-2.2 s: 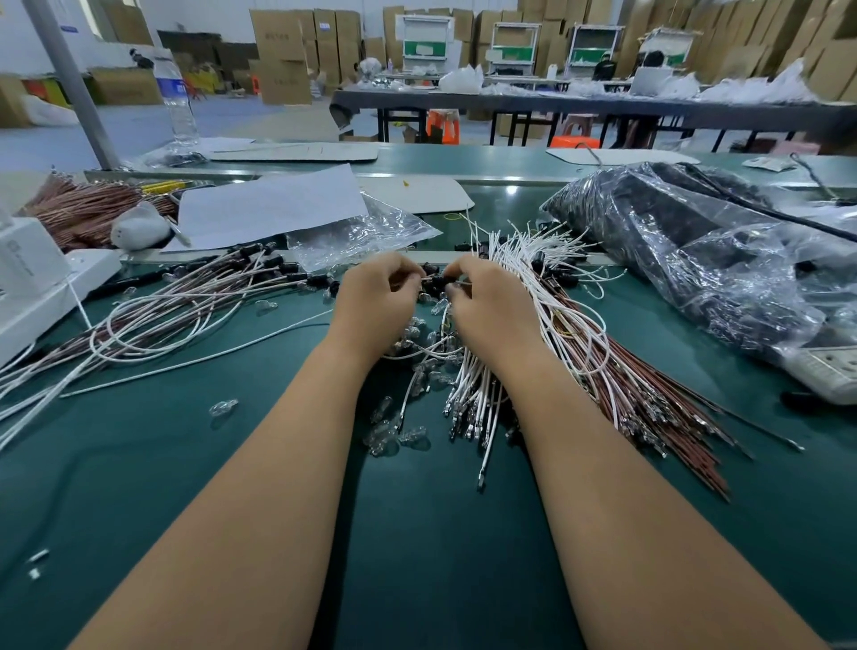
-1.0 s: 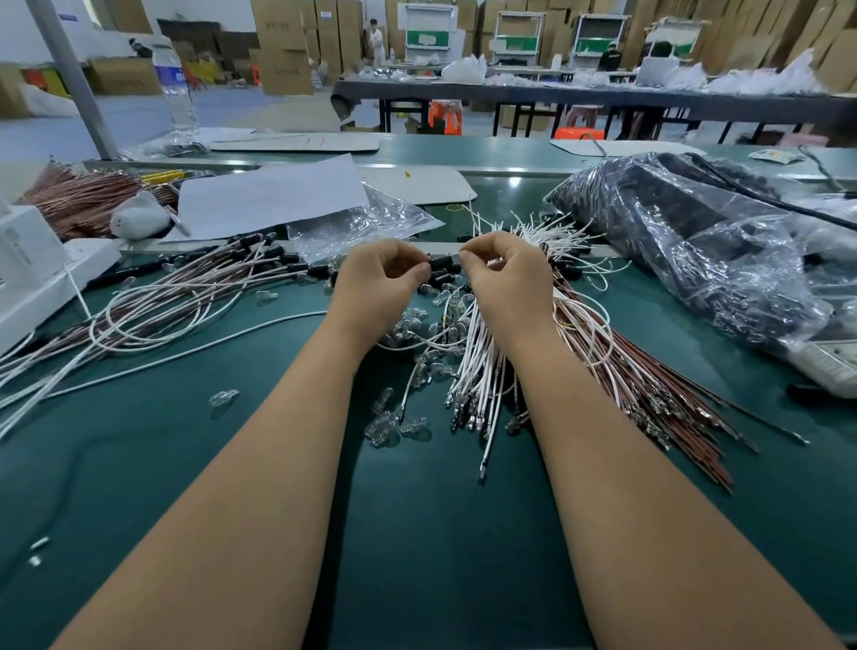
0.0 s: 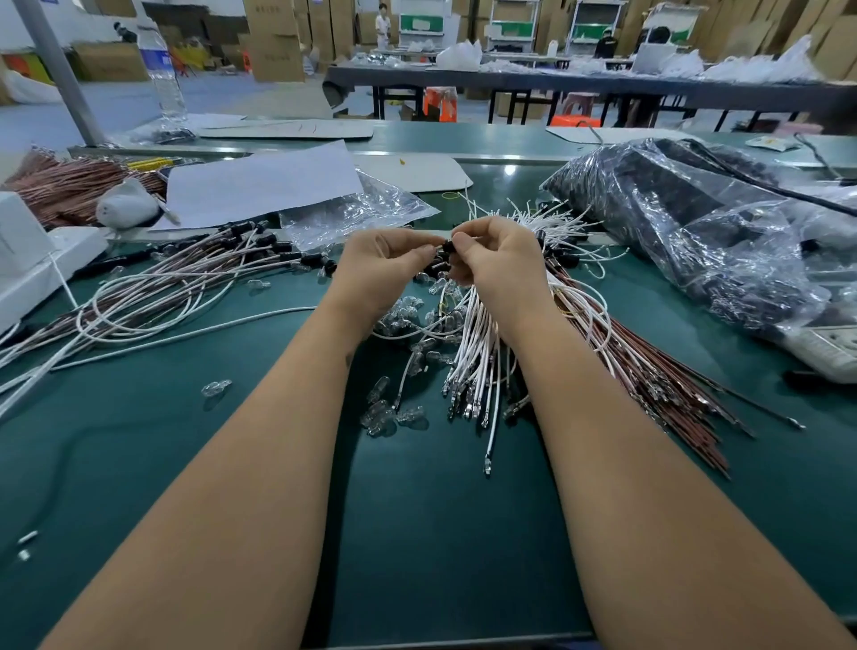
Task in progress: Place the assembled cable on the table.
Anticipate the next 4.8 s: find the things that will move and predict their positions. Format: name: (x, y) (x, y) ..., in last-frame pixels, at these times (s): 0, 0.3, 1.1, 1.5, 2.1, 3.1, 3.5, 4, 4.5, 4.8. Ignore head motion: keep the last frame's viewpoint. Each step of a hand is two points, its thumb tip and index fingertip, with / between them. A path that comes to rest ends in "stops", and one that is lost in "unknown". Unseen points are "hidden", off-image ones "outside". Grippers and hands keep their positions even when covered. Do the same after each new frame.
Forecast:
black lamp socket: (446, 249) (439, 250) (445, 258) (444, 255) (413, 248) (419, 247) (424, 246) (441, 241) (436, 239) (435, 248)
brown cable: hidden hidden hidden hidden (570, 327) (569, 328) (565, 328) (384, 240) (411, 238) (386, 253)
left hand: (431, 250)/(444, 240) (427, 247)/(430, 247) (433, 254)/(435, 256) (425, 249)/(430, 252) (397, 243)/(405, 250) (406, 240)/(411, 248) (410, 240)/(415, 248) (389, 242)/(395, 241) (410, 246)/(419, 233) (395, 252)/(397, 255)
right hand: (461, 237)/(453, 238) (619, 228)/(595, 200) (603, 282)/(588, 270) (580, 198)/(563, 167) (467, 242)/(454, 239) (466, 249)/(447, 244) (457, 252)/(442, 236) (450, 243)/(446, 232) (444, 244)/(438, 236) (444, 250)/(439, 244)

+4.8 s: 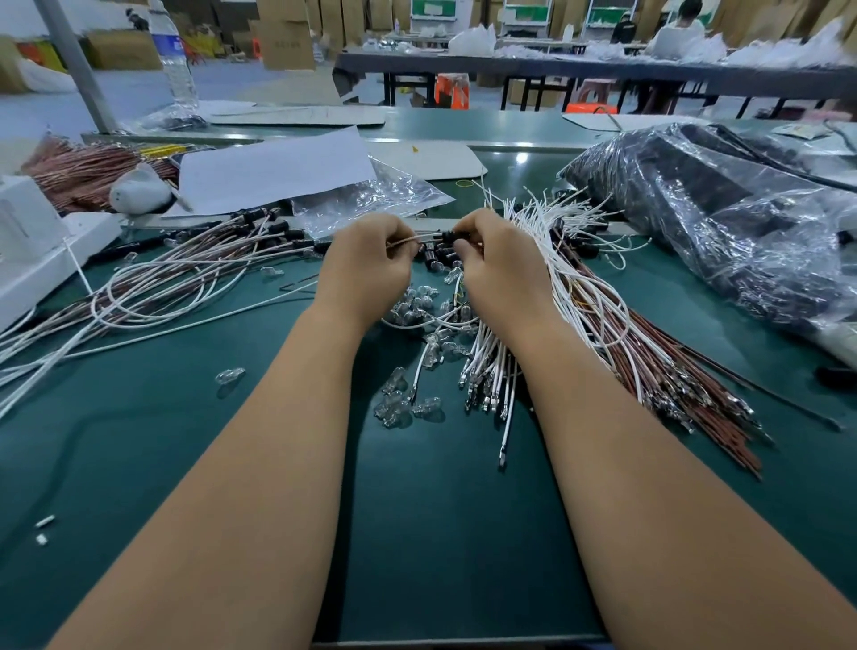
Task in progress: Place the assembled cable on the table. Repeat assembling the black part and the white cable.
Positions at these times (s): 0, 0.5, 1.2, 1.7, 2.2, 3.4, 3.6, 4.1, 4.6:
black lamp socket: (451, 237) (436, 236) (450, 247) (455, 240) (451, 236) (424, 225) (430, 230) (451, 246) (451, 247)
brown cable: (402, 241) (310, 287) (311, 295) (315, 297) (311, 298) (301, 304) stops
left hand: (411, 241)/(413, 243) (417, 235)/(419, 239) (435, 257)/(438, 254) (436, 248)/(438, 255) (436, 242)/(437, 248) (414, 235)/(414, 243) (416, 238)/(420, 243) (436, 254)/(438, 257) (437, 253)/(439, 254)
right hand: (461, 239)/(455, 232) (468, 241)/(461, 234) (477, 232)/(472, 231) (469, 230)/(470, 231) (454, 240)/(460, 244) (436, 294)/(417, 284) (455, 254)/(437, 243) (480, 226)/(482, 226) (477, 232)/(480, 237)

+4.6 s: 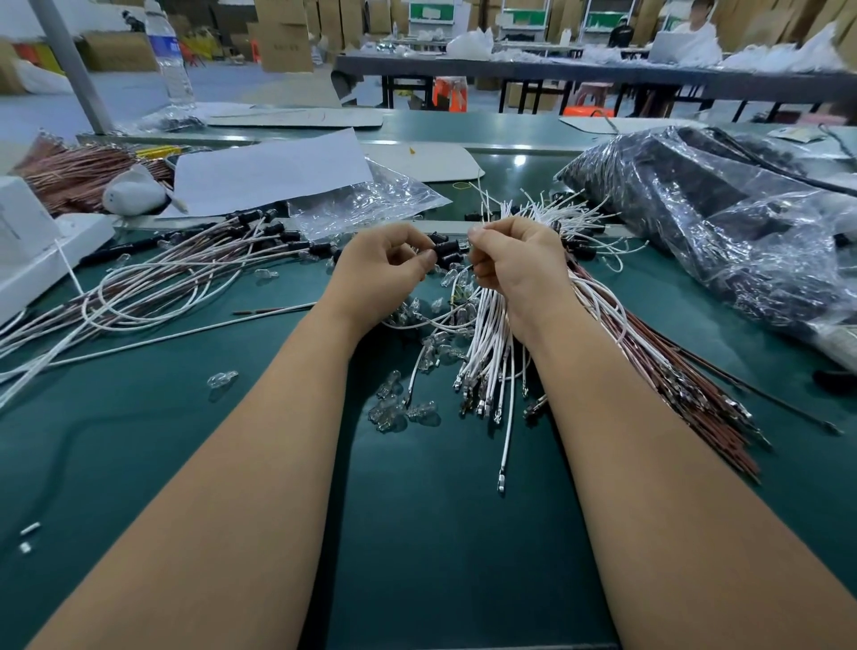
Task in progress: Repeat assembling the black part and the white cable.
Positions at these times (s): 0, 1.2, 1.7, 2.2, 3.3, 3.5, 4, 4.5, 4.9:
black lamp socket: (446, 249) (446, 248) (449, 249) (449, 260) (458, 238) (461, 226) (282, 156) hidden hidden
brown cable: (297, 307) (296, 305) (300, 303) (307, 304) (313, 306) (420, 235) (251, 188) hidden hidden
left hand: (432, 255)/(434, 256) (430, 253)/(435, 254) (435, 253)/(438, 259) (436, 261)/(438, 268) (440, 242)/(446, 249) (427, 231)/(443, 227) (246, 235)/(202, 170) (377, 256)/(387, 239) (406, 218)/(451, 176)
right hand: (472, 235)/(475, 239) (469, 236)/(467, 241) (469, 239)/(468, 246) (465, 250)/(464, 258) (473, 228)/(468, 231) (475, 220)/(475, 220) (525, 229)/(517, 217) (506, 279)/(510, 282) (482, 227)/(466, 218)

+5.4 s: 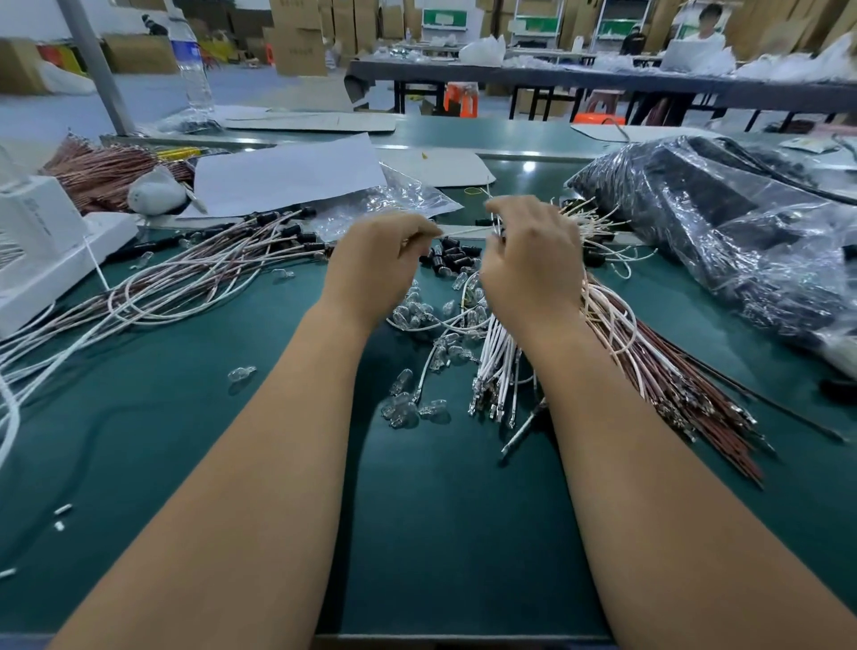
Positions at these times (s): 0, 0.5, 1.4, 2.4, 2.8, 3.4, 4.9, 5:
white cable: (540, 406) (557, 378) (545, 422) (528, 423) (527, 426) (528, 434) (265, 285) (280, 269)
black lamp socket: hidden hidden (410, 266) (418, 228) (424, 222) (443, 232) (482, 240) (474, 241)
left hand: (422, 235)/(436, 228) (398, 240)/(406, 232) (408, 265)/(411, 246) (404, 224)/(412, 213) (411, 225)/(426, 215) (431, 241)/(442, 225) (327, 235)/(341, 224) (348, 232)/(359, 202)
right hand: (502, 231)/(489, 201) (508, 215)/(496, 219) (521, 258)/(504, 261) (471, 239)/(460, 243) (481, 235)/(470, 242) (473, 233)/(463, 238) (501, 241)/(493, 232) (491, 244)/(484, 234)

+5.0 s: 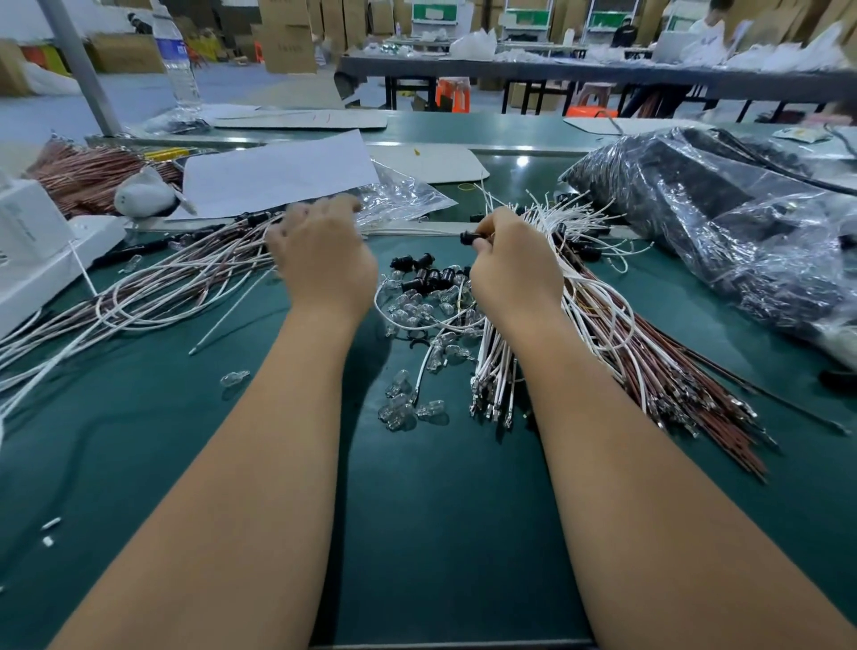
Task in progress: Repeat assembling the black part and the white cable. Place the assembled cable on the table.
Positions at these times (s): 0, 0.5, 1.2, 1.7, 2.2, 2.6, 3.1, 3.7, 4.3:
white cable: (270, 271) (250, 312) (235, 312) (227, 311) (222, 311) (218, 313) (215, 312) (227, 314) (224, 313)
black lamp socket: (469, 237) (452, 238) (432, 235) (435, 235) (442, 241) (446, 241) (448, 238) (453, 237) (455, 241)
left hand: (340, 231)/(351, 200) (403, 239)/(420, 230) (411, 233)/(421, 233) (416, 234)/(422, 235) (424, 238)/(430, 243) (430, 241)/(435, 243) (436, 237)/(436, 239) (430, 243)/(448, 235) (442, 242)/(444, 240)
right hand: (487, 240)/(479, 230) (462, 238)/(455, 234) (474, 225)/(464, 229) (473, 227)/(467, 230) (465, 233)/(459, 236) (465, 231)/(458, 235) (468, 223)/(455, 219) (465, 229)/(457, 230) (618, 248)/(606, 236)

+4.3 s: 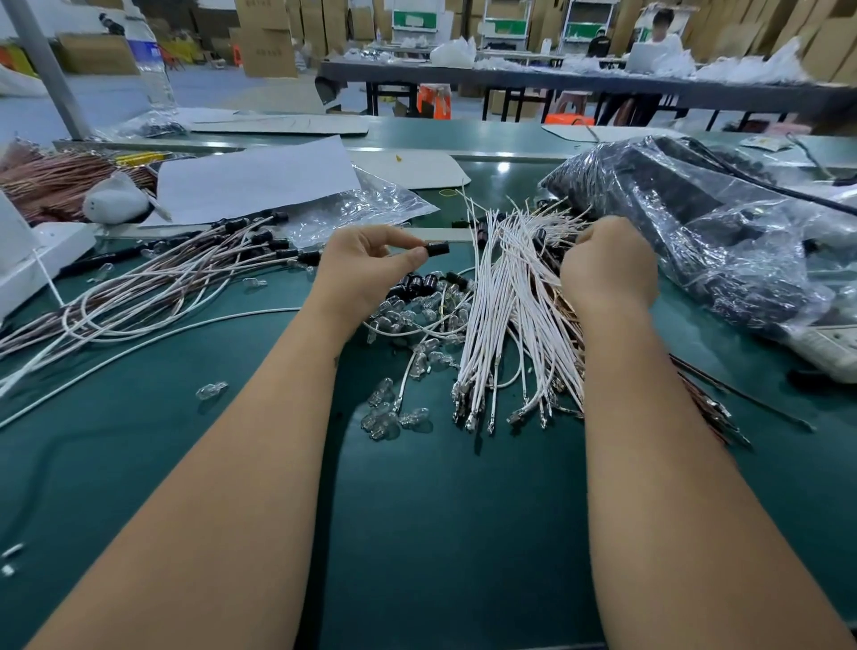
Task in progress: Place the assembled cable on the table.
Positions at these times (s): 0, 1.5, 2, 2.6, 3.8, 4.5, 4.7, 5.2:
black lamp socket: (437, 249) (420, 246) (421, 250) (424, 254) (426, 249) (434, 244) (441, 248) (415, 242)
brown cable: hidden (558, 282) (557, 284) (556, 282) (549, 282) (404, 247) (374, 252) (290, 307)
left hand: (424, 250)/(426, 248) (407, 236)/(410, 246) (409, 238)/(412, 250) (412, 241)/(415, 250) (411, 257)/(415, 246) (401, 249)/(417, 241) (370, 255)/(384, 254) (403, 252)/(407, 262)
right hand: (596, 255)/(583, 243) (444, 247)/(437, 249) (453, 254)/(436, 252) (470, 267)/(431, 231) (444, 252)/(432, 232) (440, 246)/(436, 241) (446, 250)/(442, 246) (459, 249)/(443, 241)

